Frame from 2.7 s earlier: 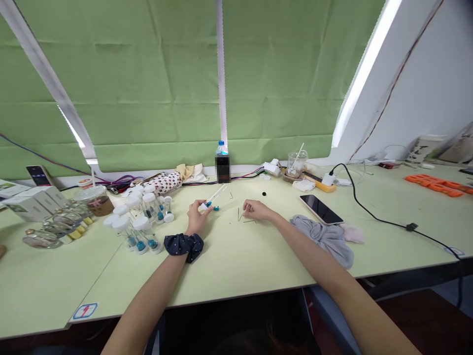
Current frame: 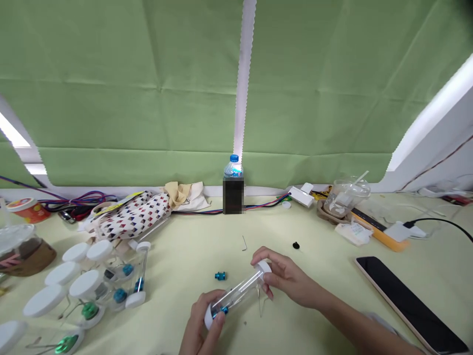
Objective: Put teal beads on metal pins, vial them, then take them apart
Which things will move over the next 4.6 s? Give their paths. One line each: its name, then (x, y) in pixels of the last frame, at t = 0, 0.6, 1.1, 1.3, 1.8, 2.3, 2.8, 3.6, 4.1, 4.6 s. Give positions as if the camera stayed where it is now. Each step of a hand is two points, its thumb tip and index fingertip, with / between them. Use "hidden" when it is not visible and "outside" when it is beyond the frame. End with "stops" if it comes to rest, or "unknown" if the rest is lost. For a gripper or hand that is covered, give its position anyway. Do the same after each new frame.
clear vial containing a teal bead: (236, 294) outside (256, 345) (233, 297) (160, 285) (164, 280) stops
white vial cap: (264, 267) (303, 347) (285, 316) (256, 270) (176, 252) stops
empty clear vial with white end: (151, 231) (151, 231) (151, 231) (151, 231) (151, 231) (151, 231) (186, 223) (206, 277) (197, 287) (188, 297)
right hand: (264, 277)/(255, 268) (288, 350)/(282, 354) (261, 313)/(269, 326) (236, 271)/(244, 276) (159, 255)/(166, 256) (167, 234)/(161, 223) (202, 226)/(203, 216) (270, 247)/(265, 246) (256, 255)/(248, 249) (274, 322)/(271, 312)

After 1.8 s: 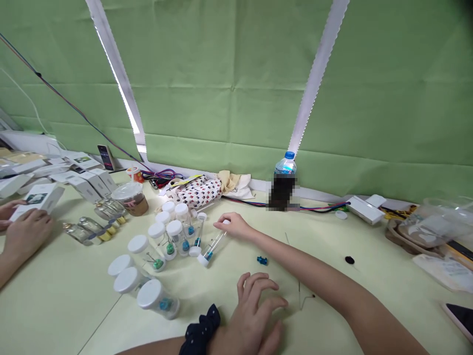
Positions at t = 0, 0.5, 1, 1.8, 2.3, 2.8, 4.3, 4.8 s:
empty clear vial with white end: (209, 206) (209, 206) (241, 202) (254, 249) (245, 251) (236, 253) stops
teal bead: (262, 260) (262, 260) (262, 260) (262, 260) (262, 260) (269, 260) (280, 281) (281, 285)
bent metal pin with black tip: (302, 298) (302, 298) (302, 298) (302, 298) (302, 298) (303, 300) (291, 272) (291, 272)
left hand: (269, 324)/(287, 307) (265, 302)/(276, 291) (261, 280)/(260, 264) (251, 262)/(251, 243) (251, 265)/(262, 252) (275, 269)/(277, 265) (291, 304)/(286, 287) (292, 307)/(287, 289)
right hand: (215, 223)/(219, 226) (218, 210)/(214, 200) (253, 208)/(254, 201) (317, 247)/(312, 244) (299, 250)/(291, 242) (314, 313)/(311, 304) (305, 282)/(301, 280) (305, 282)/(301, 280)

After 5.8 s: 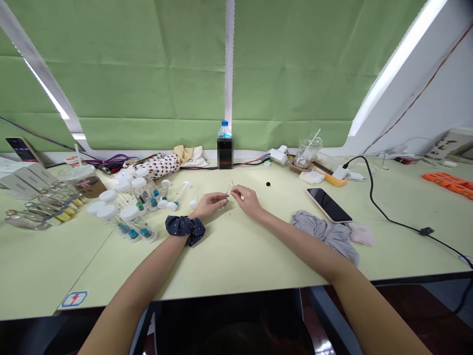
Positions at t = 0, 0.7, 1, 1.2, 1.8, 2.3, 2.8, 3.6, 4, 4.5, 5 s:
bent metal pin with black tip: (228, 190) (218, 187) stops
small L-shaped hex key: (233, 182) (233, 183) (233, 186) hidden hidden hidden (232, 206) hidden hidden hidden hidden
left hand: (227, 202)/(229, 197) (220, 193)/(222, 193) stops
right hand: (233, 193)/(232, 196) (233, 183)/(235, 183) (233, 189)/(233, 188) (235, 197)/(231, 196) (227, 214)/(230, 213) (230, 210)/(230, 213) (235, 204)/(230, 206) (234, 212)/(237, 212) (236, 218)/(231, 210) stops

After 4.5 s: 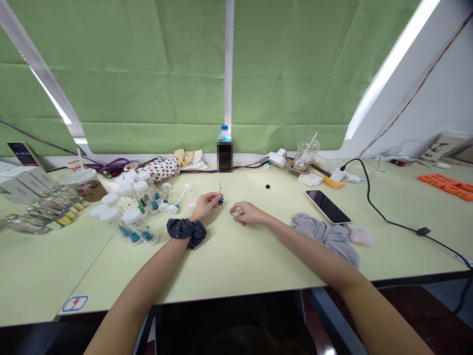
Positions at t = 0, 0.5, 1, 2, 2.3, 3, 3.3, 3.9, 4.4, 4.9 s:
left hand: (222, 196)/(223, 196) (221, 196)/(223, 196) (222, 196)/(223, 197) (222, 196)/(223, 197) (221, 195)/(223, 196) (225, 202)/(227, 197) (226, 204)/(227, 199) (227, 206)/(227, 202) stops

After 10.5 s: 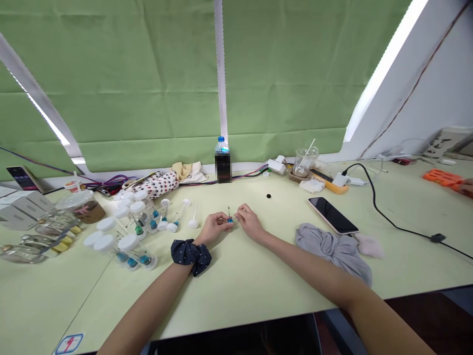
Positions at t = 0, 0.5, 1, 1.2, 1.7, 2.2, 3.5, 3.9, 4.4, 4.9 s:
bent metal pin with black tip: (229, 211) (226, 211) (224, 210) (223, 208) (224, 211) (225, 208) (219, 203) (219, 204) (223, 206) (218, 208)
small black round cap: (268, 196) (268, 196) (268, 196) (268, 196) (268, 196) (268, 196) (268, 196) (268, 196) (254, 205) (235, 217)
left hand: (234, 224)/(230, 222) (234, 221)/(229, 222) (232, 217)/(232, 219) (231, 217)/(231, 219) (233, 222)/(232, 221) (233, 220)/(232, 219) (227, 215)/(228, 214) (227, 215)/(228, 214) (223, 211)/(225, 209) (226, 217)/(228, 213)
right hand: (237, 214)/(238, 222) (235, 214)/(237, 223) (233, 217)/(234, 220) (236, 217)/(235, 218) (238, 215)/(236, 219) (236, 214)/(234, 220) (241, 215)/(238, 219) (250, 206)/(248, 201) (261, 203)/(259, 209) (238, 215)/(240, 217)

